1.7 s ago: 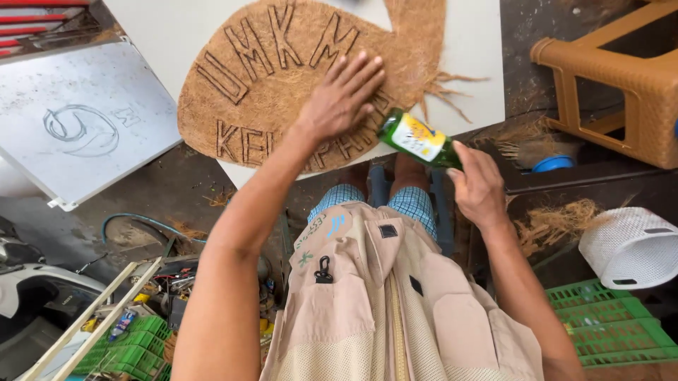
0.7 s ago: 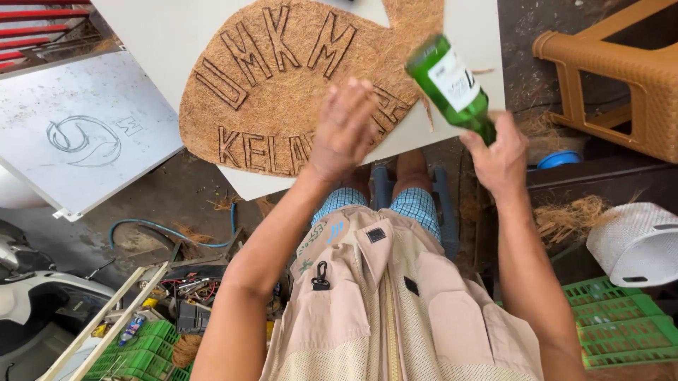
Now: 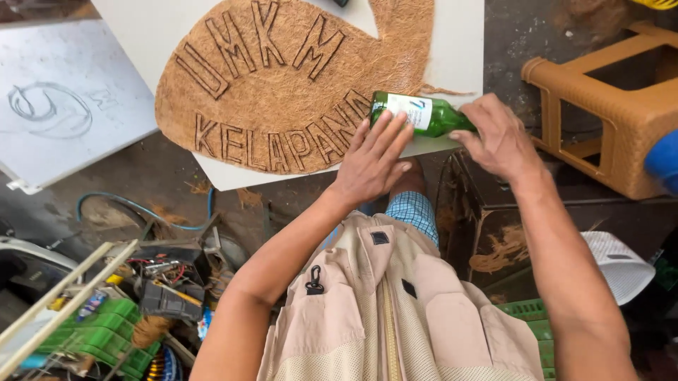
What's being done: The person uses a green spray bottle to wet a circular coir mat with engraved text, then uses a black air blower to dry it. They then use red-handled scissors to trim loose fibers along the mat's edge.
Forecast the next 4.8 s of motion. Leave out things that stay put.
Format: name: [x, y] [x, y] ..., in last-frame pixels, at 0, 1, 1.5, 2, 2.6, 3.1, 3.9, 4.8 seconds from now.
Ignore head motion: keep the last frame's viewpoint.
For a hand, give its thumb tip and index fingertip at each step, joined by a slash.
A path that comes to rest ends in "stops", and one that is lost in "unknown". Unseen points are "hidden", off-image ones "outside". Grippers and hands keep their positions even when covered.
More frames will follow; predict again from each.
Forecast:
green glass bottle with yellow cap: [416, 114] [424, 84] [441, 11] [410, 91] [391, 102] [398, 83] [468, 73] [413, 87]
left hand: [413, 166]/[415, 129] [420, 81]/[398, 31] outside [362, 166]/[335, 155] [342, 185]/[320, 174] [325, 194]/[308, 182] [365, 182]/[361, 162] [390, 150]/[393, 121]
right hand: [452, 137]/[461, 114] [452, 103]/[466, 78] [483, 34]/[496, 42] [442, 130]/[460, 103] [405, 151]/[422, 133] [390, 138]/[407, 122] [437, 132]/[449, 121] [418, 142]/[437, 129]

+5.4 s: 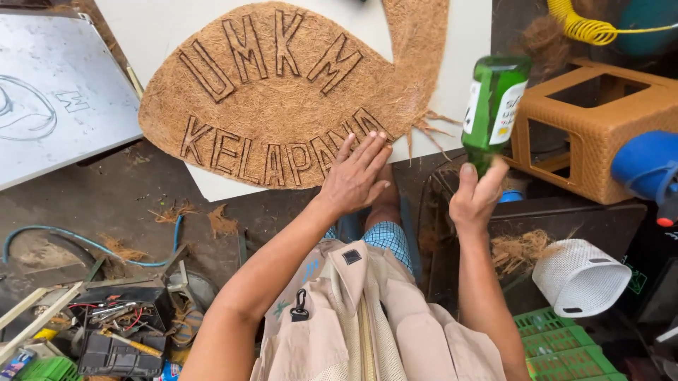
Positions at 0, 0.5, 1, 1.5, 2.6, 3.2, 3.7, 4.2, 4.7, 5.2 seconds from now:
green glass bottle with yellow cap: [493, 109] [504, 138] [509, 173] [506, 145] [575, 125] [550, 119] [548, 128] [549, 122] [567, 71] [593, 45]
left hand: [391, 182]/[391, 148] [375, 79]/[372, 85] [394, 109]/[385, 71] [405, 135]/[397, 89] [356, 165]/[356, 167] [437, 148]/[425, 141] [431, 132]/[423, 134] [427, 107]/[422, 114] [433, 108]/[424, 115] [436, 98]/[431, 107]
right hand: [469, 163]/[481, 153] [487, 190]/[491, 184] [494, 218]/[496, 214] [493, 196]/[493, 193] [626, 158]/[632, 139] [607, 141]/[608, 126] [601, 155]/[602, 142] [604, 142]/[605, 130] [644, 80]/[639, 61] outside/[673, 26]

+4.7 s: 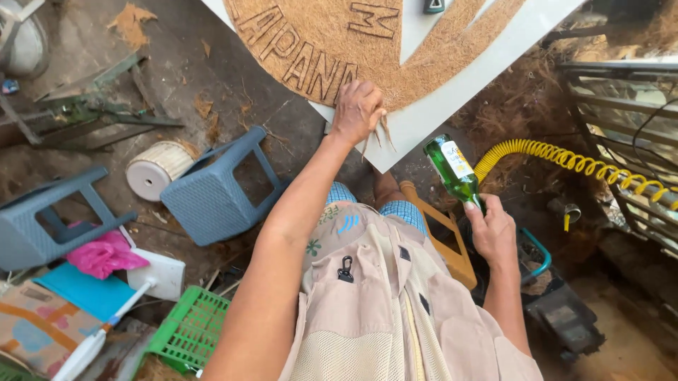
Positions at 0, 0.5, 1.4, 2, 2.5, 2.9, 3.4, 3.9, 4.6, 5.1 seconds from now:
green glass bottle with yellow cap: [453, 169] [473, 166] [473, 163] [493, 19] outside [481, 100] [383, 269] [343, 290] [350, 295] [347, 295]
left hand: [384, 113]/[376, 109] [392, 109]/[385, 109] [396, 100]/[384, 102] [374, 128]/[371, 131] [342, 160]/[340, 156] [371, 163]/[372, 153] [391, 202]/[396, 196] [360, 249]/[364, 239] [352, 265]/[357, 256] [346, 255]/[348, 245]
right hand: [471, 206]/[477, 199] [496, 202]/[502, 193] [498, 199]/[502, 190] [528, 62]/[551, 42] outside [522, 139]/[532, 133] [394, 296]/[396, 298] [349, 309]/[349, 314] [362, 322]/[361, 322] [436, 324]/[437, 328]

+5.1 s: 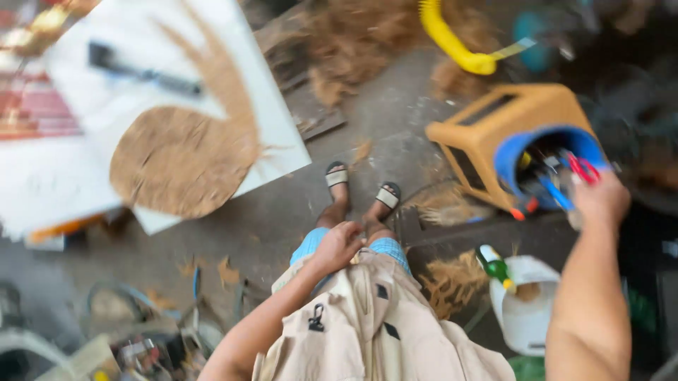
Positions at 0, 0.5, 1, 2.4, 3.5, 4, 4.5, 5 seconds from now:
red-handled scissors: [579, 168] [593, 158] [287, 166] [256, 91] [326, 78] [285, 65] [225, 76] [222, 74]
left hand: [363, 241]/[360, 234] [347, 202]/[355, 195] [272, 140]/[283, 141] [286, 161]/[285, 161] [220, 140]/[221, 139] [301, 127]/[300, 127] [233, 142]/[213, 142] [213, 160]/[215, 157]
right hand: [575, 176]/[589, 178] [586, 201]/[592, 171] [320, 176]/[286, 170] [279, 87]/[264, 70] [337, 100]/[344, 89] [298, 66]/[298, 62] [233, 56]/[218, 54] [227, 50]/[212, 52]

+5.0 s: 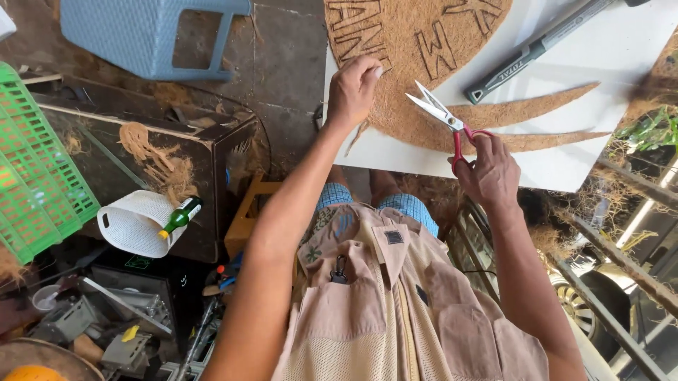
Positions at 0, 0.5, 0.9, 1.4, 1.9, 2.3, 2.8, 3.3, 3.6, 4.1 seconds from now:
red-handled scissors: [456, 124] [464, 127] [442, 123] [426, 114] [436, 174] [432, 159] [426, 154] [423, 155] [422, 152] [426, 160]
left hand: [376, 70]/[379, 73] [401, 72]/[398, 78] [383, 76]/[377, 82] [385, 83]/[375, 93] [357, 154]/[358, 156] [372, 171]/[374, 168] [374, 171]/[374, 167] [374, 140]/[368, 130] [373, 138]/[372, 137] [384, 133]/[384, 136]
right hand: [461, 161]/[475, 142] [468, 163]/[483, 147] [452, 158]/[464, 136] [441, 136]/[447, 130] [454, 199]/[447, 191] [457, 181]/[447, 175] [448, 174]/[441, 170] [443, 176]/[438, 173] [442, 175]/[439, 173] [445, 181]/[439, 179]

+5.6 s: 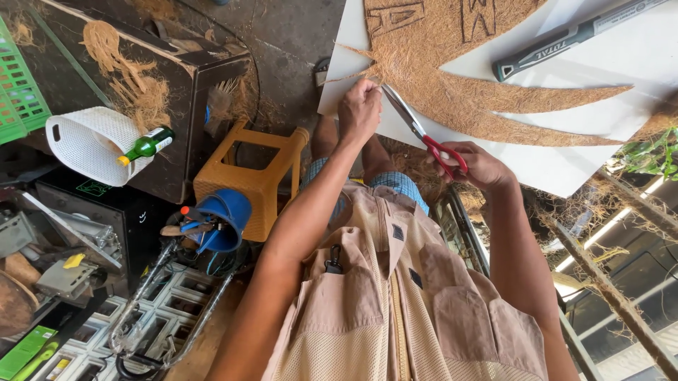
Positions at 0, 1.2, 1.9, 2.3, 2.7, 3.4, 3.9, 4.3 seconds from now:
red-handled scissors: [422, 134] [422, 138] [421, 138] [413, 136] [412, 126] [402, 123] [398, 115] [410, 130]
left hand: [376, 91]/[380, 93] [370, 97]/[374, 98] [256, 139]/[255, 137] [327, 82]/[322, 86] [383, 67]/[368, 69] [365, 61]/[363, 68] [364, 63]/[363, 70] [358, 79]/[356, 83]
right hand: [440, 156]/[430, 162] [436, 160]/[428, 166] [433, 167]/[425, 174] [422, 161]/[416, 169] [421, 157]/[413, 157] [413, 151]/[401, 150] [407, 149]/[401, 146] [418, 162]/[414, 166]

